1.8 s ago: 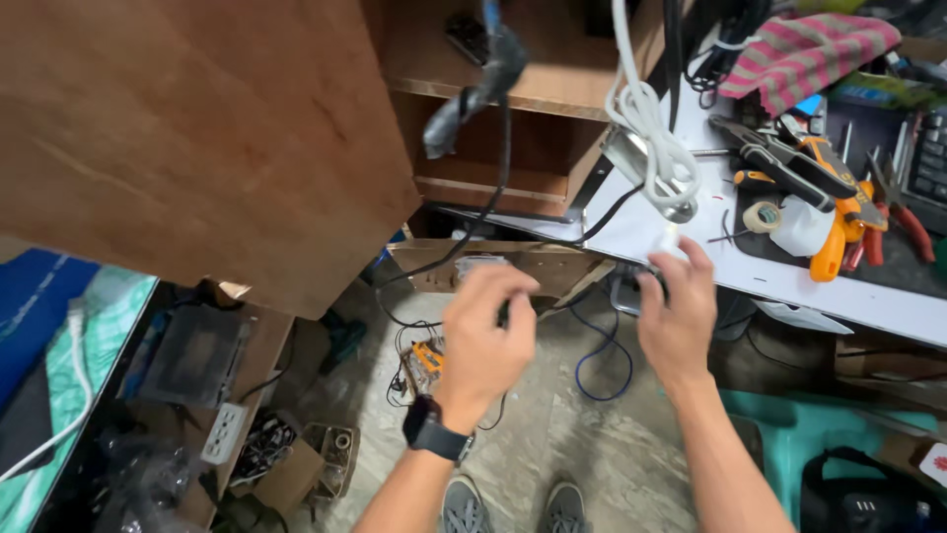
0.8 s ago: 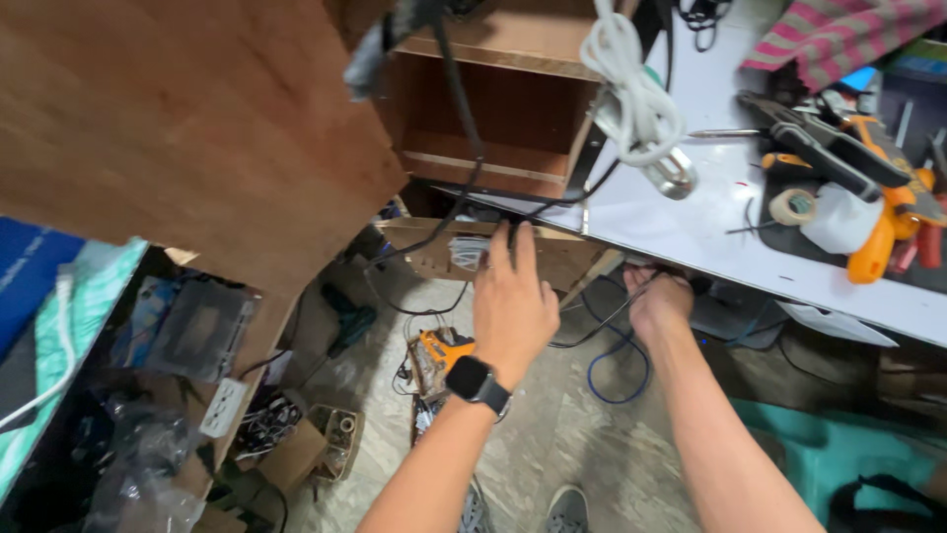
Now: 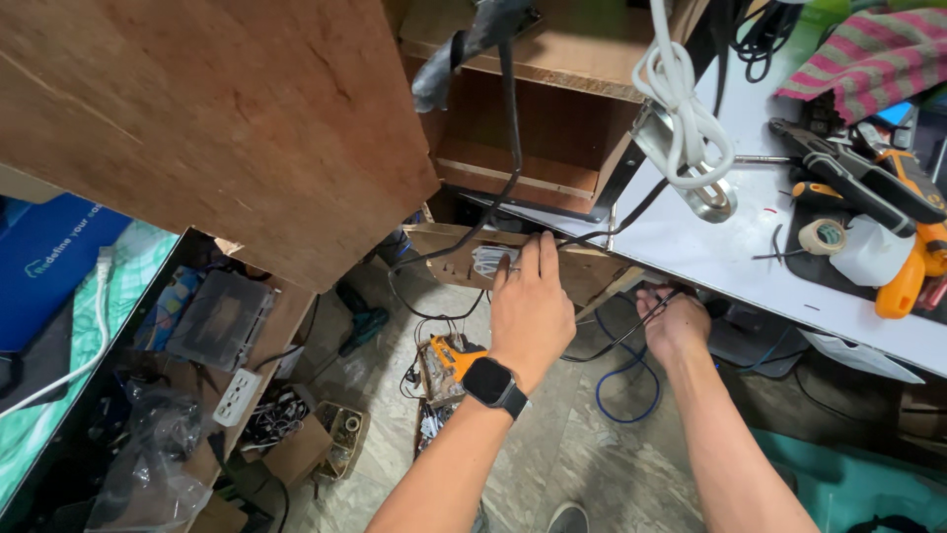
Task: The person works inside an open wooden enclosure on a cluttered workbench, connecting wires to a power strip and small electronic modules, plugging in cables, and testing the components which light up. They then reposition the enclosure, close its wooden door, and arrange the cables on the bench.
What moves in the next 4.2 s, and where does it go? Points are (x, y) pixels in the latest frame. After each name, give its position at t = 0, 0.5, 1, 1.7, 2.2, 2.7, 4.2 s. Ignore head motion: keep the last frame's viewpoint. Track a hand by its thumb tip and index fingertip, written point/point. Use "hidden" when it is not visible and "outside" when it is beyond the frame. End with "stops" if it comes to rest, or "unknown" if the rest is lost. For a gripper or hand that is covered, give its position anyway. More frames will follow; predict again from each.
black power cord with white plug: (621, 338) (630, 359) (711, 332) (735, 326) outside stops
left hand: (560, 293)/(545, 232) (564, 293)/(548, 237) (555, 299)/(539, 253) (470, 225)/(467, 187) (396, 19)/outside unknown
right hand: (670, 297)/(669, 283) (669, 323)/(673, 307) (710, 205)/(726, 189) (664, 139)/(686, 94) (771, 108)/(777, 55) unknown

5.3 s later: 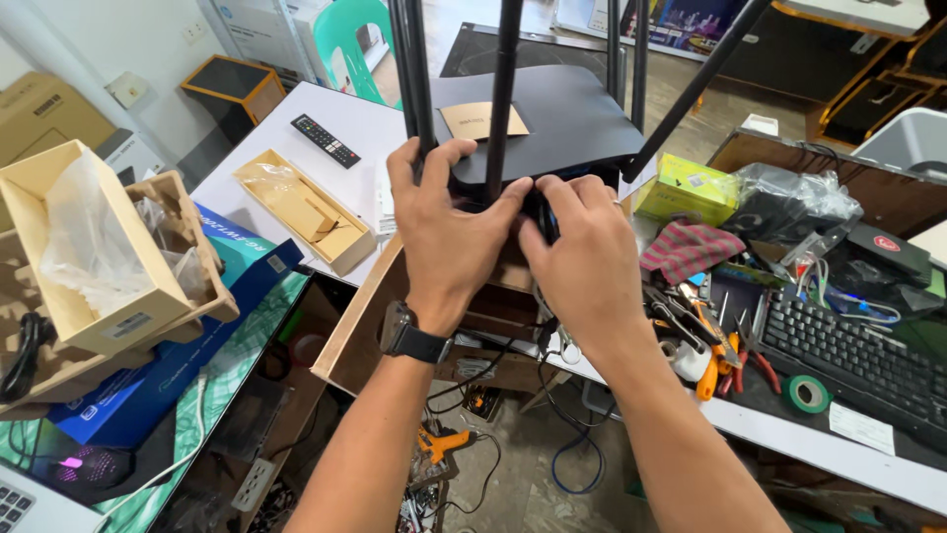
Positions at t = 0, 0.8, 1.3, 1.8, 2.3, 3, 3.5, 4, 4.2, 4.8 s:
black router with antennas: (533, 126) (545, 134) (552, 146) (541, 138) (555, 125) (813, 246) (740, 314) (701, 299) (697, 301) (695, 291)
small black circuit board: (493, 251) (493, 251) (493, 251) (493, 251) (493, 251) (493, 251) (493, 251) (493, 251) (493, 251) (459, 270)
blue network cable with taped joint: (545, 326) (544, 302) (545, 317) (563, 305) (577, 301) hidden hidden hidden hidden hidden
left hand: (519, 187)/(468, 152) (497, 163)/(441, 163) (492, 173)/(449, 170) (482, 162)/(436, 160) (479, 158)/(438, 151) (710, 282)/(659, 249) (673, 398)/(654, 376) (534, 380)/(532, 370) (512, 313)/(504, 289) (494, 272)/(483, 240)
right hand: (523, 221)/(542, 184) (553, 206)/(570, 204) (552, 219)/(565, 224) (557, 204)/(570, 216) (580, 215)/(569, 227) (889, 325)/(844, 286) (750, 343)/(735, 333) (707, 313)/(694, 304) (705, 314)/(693, 308) (707, 324)/(714, 319)

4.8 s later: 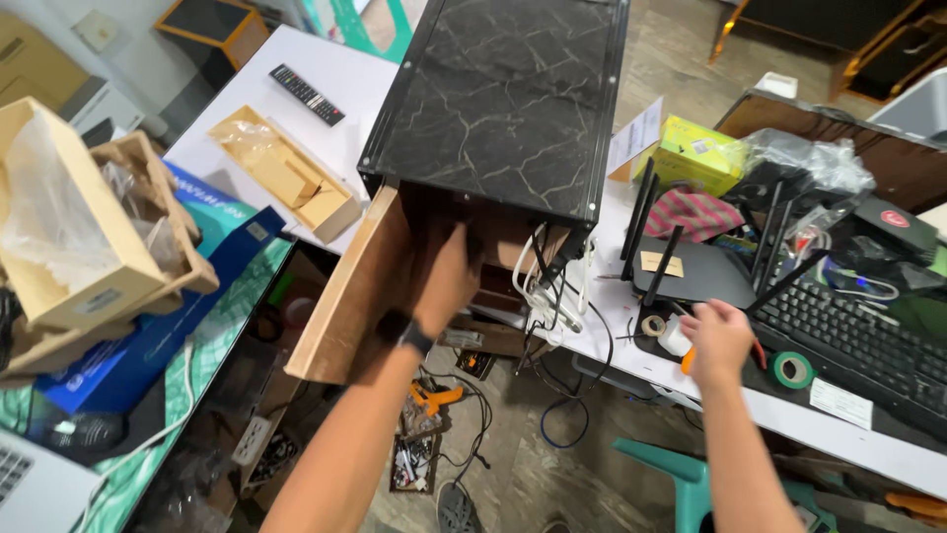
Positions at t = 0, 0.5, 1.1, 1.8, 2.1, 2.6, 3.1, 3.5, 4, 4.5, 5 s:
wooden enclosure with hinged door: (488, 178) (488, 178) (487, 162) (475, 132) (473, 130) (481, 121) (486, 119) (481, 125) (480, 137) stops
small black circuit board: (434, 253) (383, 287) (326, 157) outside outside outside outside outside (500, 26) outside outside
left hand: (479, 251)/(468, 216) (413, 292)/(363, 247) (360, 166)/(295, 104) outside outside outside outside outside (504, 43)/(489, 22) outside/(551, 23) (511, 118)/(503, 117)
right hand: (702, 305)/(709, 299) (566, 243)/(602, 156) (567, 209)/(572, 129) outside (562, 3)/(555, 7) (564, 14)/(561, 20) (570, 30)/(566, 34) (568, 32)/(566, 42) outside (548, 16)/outside outside

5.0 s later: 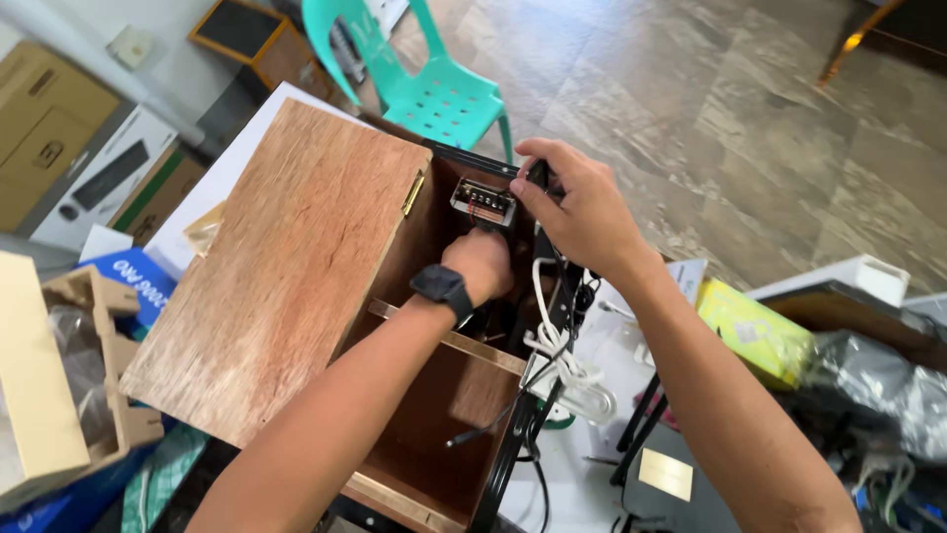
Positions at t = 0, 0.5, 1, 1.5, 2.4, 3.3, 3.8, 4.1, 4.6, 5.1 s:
small black circuit board: (537, 175) (533, 184) (526, 194) (525, 193) (527, 199) (526, 201) (528, 195) (528, 202) (490, 255) (438, 371)
left hand: (504, 271)/(497, 262) (491, 279)/(488, 277) (481, 288)/(472, 278) (481, 287)/(481, 276) (486, 293)/(507, 279) (498, 291)/(494, 286) (470, 315)/(448, 292) (531, 260)/(507, 213) (501, 273)/(510, 256) (474, 386)/(459, 365)
right hand: (518, 186)/(522, 149) (513, 195)/(520, 165) (508, 203)/(511, 176) (509, 202)/(514, 177) (508, 207)/(513, 181) (507, 207)/(514, 181) (510, 208)/(521, 172) (516, 205)/(526, 176) (569, 262)/(572, 246) (584, 441)/(569, 424)

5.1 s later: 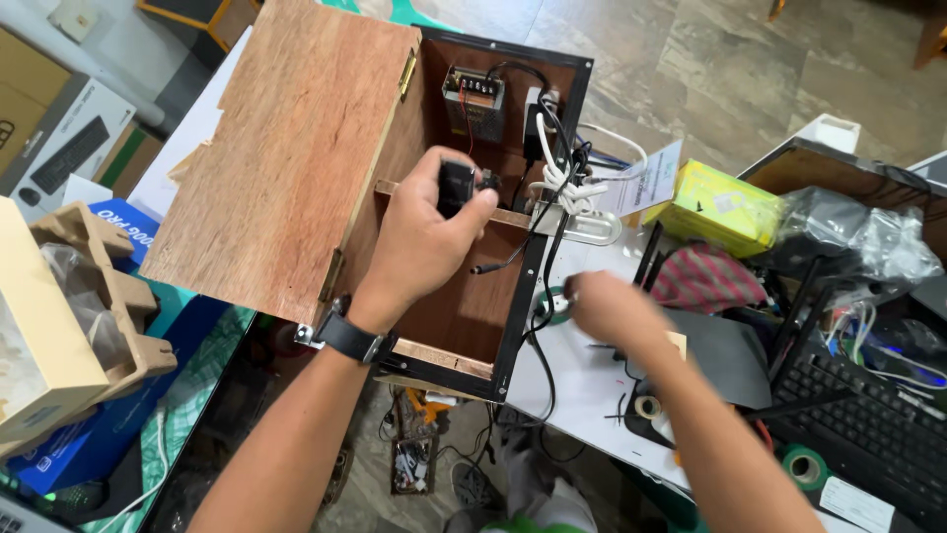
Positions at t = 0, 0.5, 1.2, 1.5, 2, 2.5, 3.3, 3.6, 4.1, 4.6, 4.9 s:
small black circuit board: (456, 187) (449, 184) (466, 74) (456, 64) (447, 81) (442, 90) (457, 96) (477, 102) (493, 103) (499, 125) (491, 112)
black power cord with white plug: (549, 382) (545, 376) (727, 353) (591, 320) hidden hidden hidden (566, 300) (565, 332) (570, 323) (570, 323)
left hand: (491, 195)/(475, 183) (481, 194)/(470, 179) (494, 86)/(480, 60) (478, 68)/(469, 44) (468, 82)/(458, 62) (464, 90)/(454, 70) (473, 105)/(447, 64) (483, 119)/(474, 85) (486, 111)/(492, 72) (490, 129)/(476, 130) (473, 113)/(472, 113)
right hand: (586, 307)/(570, 298) (542, 302)/(539, 301) (719, 117)/(713, 81) (639, 90)/(631, 73) (562, 142)/(571, 139) (554, 171)/(539, 126) (571, 141)/(573, 131) (588, 161)/(571, 172) (568, 220)/(556, 224) (595, 135)/(595, 131) (569, 40)/(566, 31)

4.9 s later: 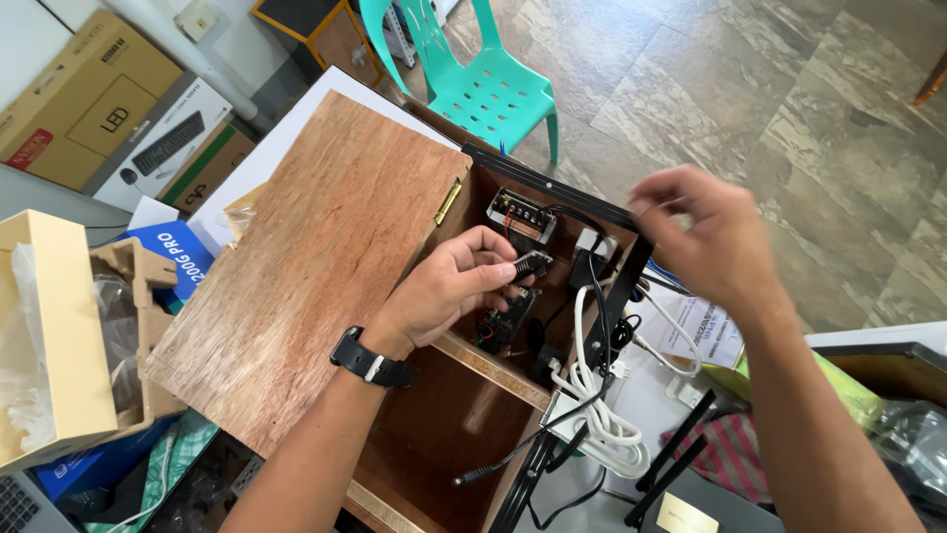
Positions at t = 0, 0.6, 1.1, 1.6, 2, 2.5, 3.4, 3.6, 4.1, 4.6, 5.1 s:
small black circuit board: (530, 266) (527, 282) (516, 285) stops
left hand: (508, 268)/(509, 260) (523, 307)/(520, 273) (522, 296)/(538, 284) (500, 297)/(515, 278) (504, 299)/(517, 276) (504, 301)/(517, 277) (506, 303)/(519, 279) (504, 300)/(518, 278) (506, 303)/(512, 279) (513, 304)/(516, 277) (513, 306)/(517, 281)
right hand: (639, 203)/(638, 189) (581, 191)/(574, 179) (578, 196)/(576, 185) (585, 201)/(576, 193) stops

